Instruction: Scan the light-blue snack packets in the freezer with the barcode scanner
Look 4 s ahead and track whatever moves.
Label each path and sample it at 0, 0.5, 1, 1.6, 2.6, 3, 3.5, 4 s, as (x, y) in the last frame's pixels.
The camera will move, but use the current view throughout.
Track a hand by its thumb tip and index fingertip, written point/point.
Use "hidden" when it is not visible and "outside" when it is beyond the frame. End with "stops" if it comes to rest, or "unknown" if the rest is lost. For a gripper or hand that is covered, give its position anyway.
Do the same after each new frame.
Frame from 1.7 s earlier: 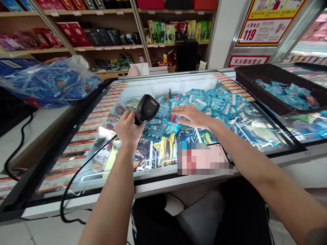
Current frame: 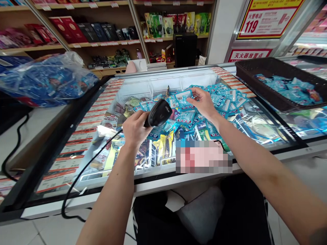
black corded barcode scanner: (159, 113) (162, 114) (163, 114) (156, 112) (146, 108) (144, 108) (149, 109) (158, 113)
light-blue snack packet: (184, 100) (184, 101) (184, 101) (201, 102) (199, 103) (199, 103) (199, 103) hidden
light-blue snack packet: (153, 129) (153, 129) (153, 129) (153, 129) (153, 129) (155, 130) (175, 117) (188, 104)
left hand: (152, 121)/(151, 116) (153, 121)/(154, 115) (153, 121)/(155, 115) (150, 120)/(150, 114) (141, 120)/(138, 115) (141, 119)/(137, 115) (145, 120)/(141, 115) (150, 122)/(150, 115)
right hand: (188, 98)/(185, 91) (188, 98)/(184, 93) (188, 99)/(184, 93) (203, 94)/(206, 84) (170, 118)/(173, 118) (155, 138)/(162, 122) (178, 122)/(175, 108) (191, 101)/(191, 94)

